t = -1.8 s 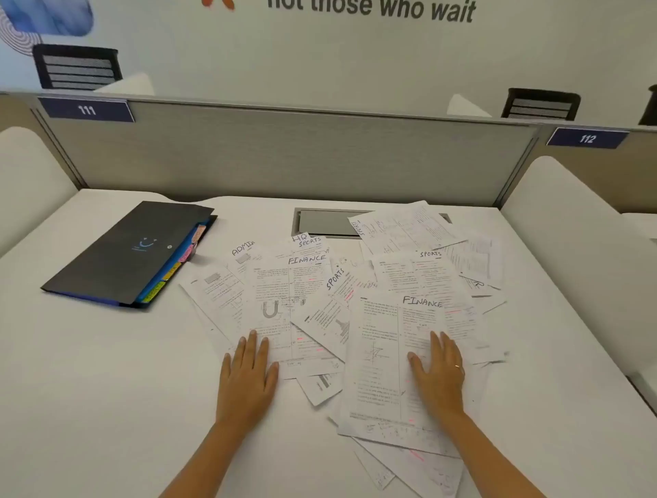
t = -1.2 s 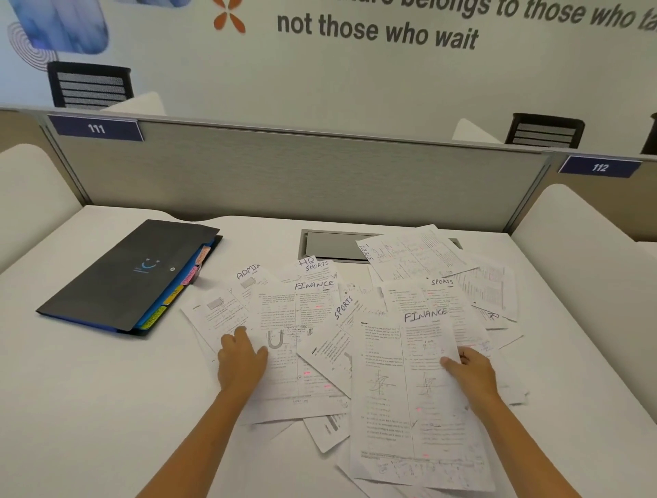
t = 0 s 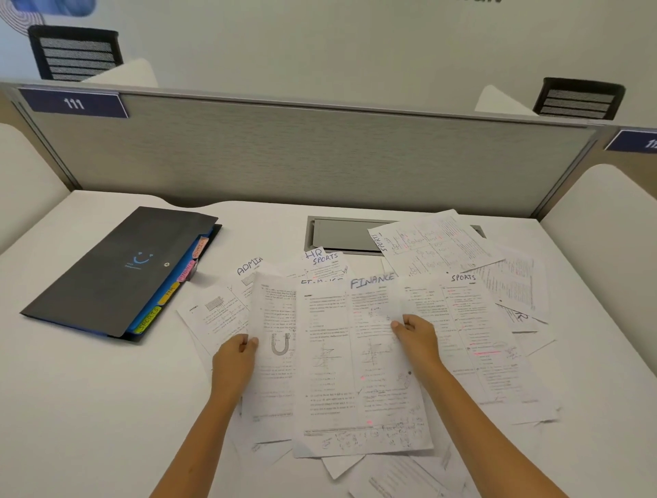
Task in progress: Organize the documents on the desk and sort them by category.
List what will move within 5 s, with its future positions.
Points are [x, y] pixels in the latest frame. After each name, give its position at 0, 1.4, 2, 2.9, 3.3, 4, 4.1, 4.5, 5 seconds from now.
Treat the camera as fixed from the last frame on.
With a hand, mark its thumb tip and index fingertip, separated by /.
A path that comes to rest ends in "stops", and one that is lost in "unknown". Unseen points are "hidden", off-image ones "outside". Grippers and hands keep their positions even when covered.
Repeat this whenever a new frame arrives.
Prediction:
FINANCE sheet with graphs: [357, 365] [371, 287] [358, 336] [288, 364] [359, 358] [374, 352] [365, 350] [296, 340] [222, 316]
SPORTS sheet with peak diagrams: hidden hidden hidden [413, 373] [492, 372] [506, 364] stops
pile of loose papers: [462, 277] [462, 277] [462, 277] [453, 324] [511, 330] stops
left hand: [252, 337]/[249, 357] [344, 326]/[339, 294] [331, 337]/[326, 325] [258, 344]/[254, 331] [331, 337]/[325, 322] [344, 336]/[343, 331] [332, 336]/[331, 330] [218, 307]/[210, 296] [143, 306]/[131, 288]
right hand: [395, 324]/[395, 334] [412, 302]/[417, 301] [391, 322]/[392, 316] [341, 357]/[349, 325] [416, 347]/[419, 322] [429, 332]/[436, 317] [404, 330]/[406, 319] [331, 338]/[328, 332] [263, 318]/[275, 300]

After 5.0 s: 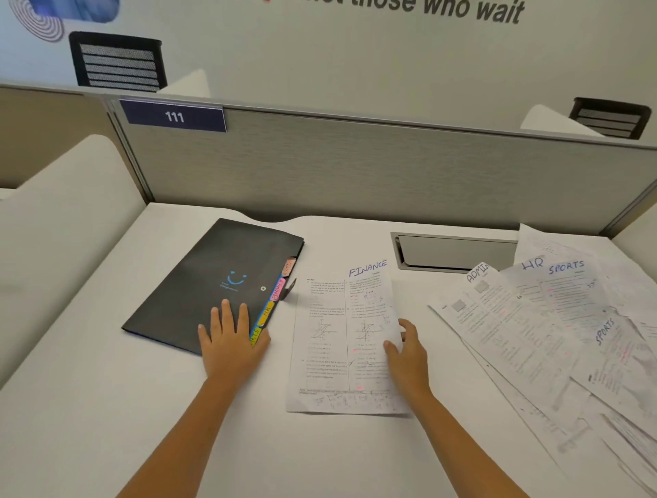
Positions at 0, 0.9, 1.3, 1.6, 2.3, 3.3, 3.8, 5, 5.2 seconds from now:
black expanding folder: [218, 285] [161, 283] [481, 308] stops
FINANCE sheet with graphs: [345, 339] [309, 328] stops
SPORTS sheet with peak diagrams: [624, 375] [624, 375] [624, 375] [624, 375] [624, 375] [605, 404] [618, 322] [548, 387] [548, 389]
left hand: [263, 329]/[240, 309] [252, 322]/[228, 302] [429, 392]/[403, 347] [487, 397]/[445, 374] [507, 374]/[449, 341] [504, 392]/[465, 369] [554, 355]/[503, 331] [504, 384]/[475, 362] [498, 382]/[477, 365]
right hand: [389, 341]/[396, 322] [373, 335]/[386, 316] [495, 359]/[501, 339] [585, 370]/[592, 351] [595, 391]/[579, 372] [590, 331]/[593, 328] [654, 260]/outside [622, 394]/[640, 381] [642, 392]/[649, 385]

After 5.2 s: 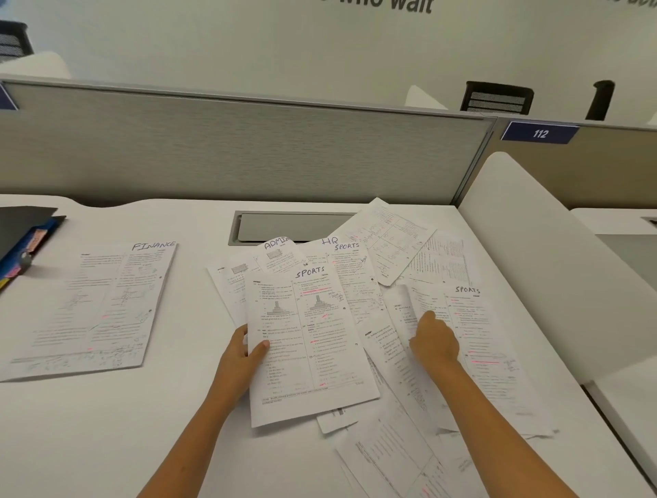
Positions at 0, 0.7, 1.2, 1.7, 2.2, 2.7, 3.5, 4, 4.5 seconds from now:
SPORTS sheet with peak diagrams: [306, 341] [295, 271] [291, 268] [289, 262] [269, 266] hidden hidden hidden hidden
SPORTS sheet with red-marked text: [477, 354] [313, 349] [314, 349] [314, 346] [310, 355] hidden hidden hidden hidden
SPORTS sheet with blue tick: [354, 277] [354, 277] [351, 271] [341, 244] [354, 248] [319, 338] [312, 301] [315, 298] [306, 300]
left hand: [267, 341]/[259, 327] [255, 325]/[271, 339] [268, 342]/[269, 346] [268, 341]/[269, 342] [259, 334]/[266, 349] [264, 322]/[262, 348] [293, 289]/[293, 276] [295, 297]/[294, 275] [276, 311]/[278, 303]
right hand: [417, 338]/[423, 331] [270, 314]/[284, 334] [364, 288]/[376, 282] [379, 240]/[378, 244] [400, 226]/[398, 235] [352, 310]/[353, 316] [344, 273]/[342, 267] [335, 289]/[342, 276] [330, 294]/[335, 289]

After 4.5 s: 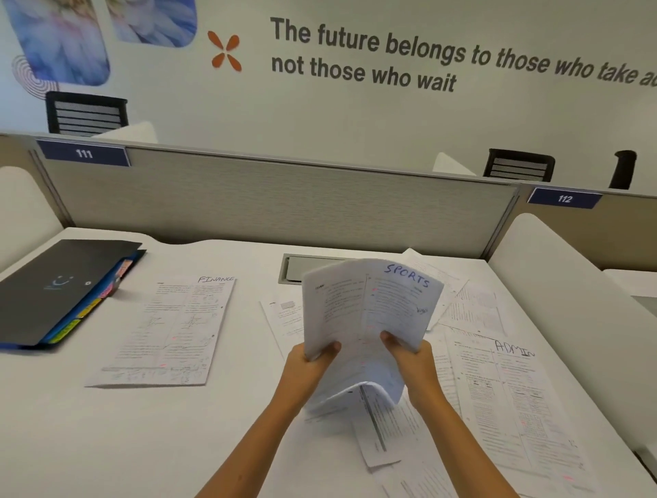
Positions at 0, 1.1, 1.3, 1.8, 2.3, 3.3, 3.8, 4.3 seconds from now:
SPORTS sheet with blue tick: [364, 331] [143, 361] stops
ADMIN sheet with gray squares: [285, 318] [285, 318] [285, 318] [285, 318] [285, 318] [315, 336] [324, 326] [307, 373]
left hand: [336, 340]/[335, 333] [110, 343]/[100, 333] [109, 339]/[96, 325] [106, 333]/[103, 316] [124, 338]/[118, 315] [297, 393]/[286, 370] [278, 351]/[261, 345] [262, 369]/[261, 365]
right hand: [380, 329]/[384, 325] [200, 358]/[213, 346] [200, 347]/[208, 338] [194, 345]/[202, 332] [205, 333]/[223, 322] [362, 356]/[382, 346] [371, 349]/[371, 354] [408, 368]/[410, 359]

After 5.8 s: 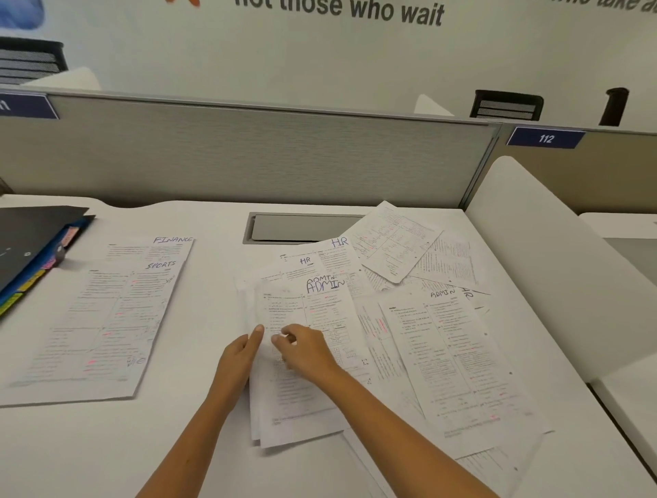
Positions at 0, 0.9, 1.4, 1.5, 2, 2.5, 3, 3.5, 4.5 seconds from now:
ADMIN sheet with tables: [308, 359] [317, 357] [263, 357] [263, 358] [272, 378] hidden hidden hidden hidden
ADMIN sheet with plain text: [452, 368] [431, 354] [310, 364] [308, 365] [324, 368] [305, 352] [310, 271] [309, 292] [113, 347]
left hand: [265, 329]/[272, 339] [268, 343]/[268, 339] [263, 336]/[269, 342] [257, 329]/[269, 339] [271, 338]/[267, 344] [275, 333]/[274, 328] [279, 281]/[282, 267] [289, 303]/[290, 284] [57, 333]/[55, 317]
right hand: [278, 333]/[283, 332] [397, 322]/[393, 330] [275, 314]/[276, 315] [265, 315]/[270, 314] [346, 323]/[350, 311] [335, 329]/[358, 309] [337, 282]/[341, 273] [325, 297]/[338, 285] [176, 333]/[186, 312]

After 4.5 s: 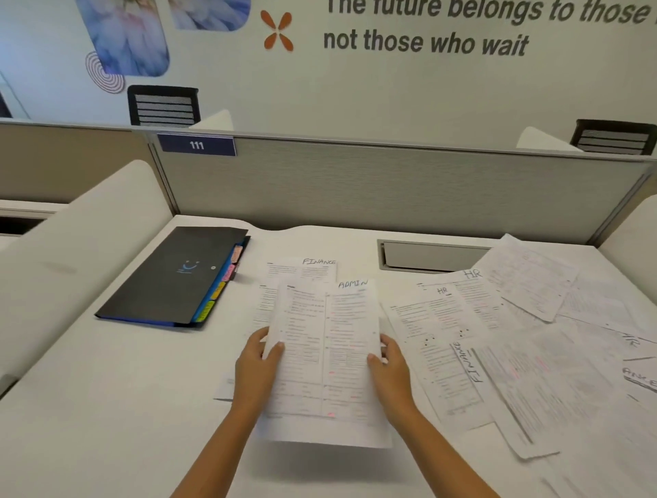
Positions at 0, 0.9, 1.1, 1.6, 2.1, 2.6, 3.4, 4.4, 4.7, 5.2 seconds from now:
ADMIN sheet with plain text: [324, 359] [277, 367] [277, 368] stops
HR sheet with dot diagrams: [436, 351] [436, 351] [436, 351] [436, 351] [436, 351] [433, 353] [413, 358] [378, 368] [378, 372] [374, 360]
HR sheet with large heading: [477, 298] [477, 298] [477, 298] [477, 298] [477, 298] [477, 298] [469, 299] [436, 360] stops
left hand: [281, 342]/[272, 328] [235, 348]/[226, 341] [236, 348]/[227, 342] [298, 351]/[297, 332] [421, 361]/[399, 337] [416, 343]/[416, 357] [391, 343]/[387, 358] [385, 331]/[393, 347] [394, 344]/[392, 357] [391, 344]/[387, 357]
right hand: [371, 353]/[375, 334] [323, 367]/[325, 356] [322, 366]/[323, 363] [377, 356]/[383, 340] [511, 379]/[508, 365] [513, 377]/[509, 367] [498, 303]/[509, 305] [469, 328]/[464, 327] [478, 315]/[466, 301] [486, 311]/[469, 297]

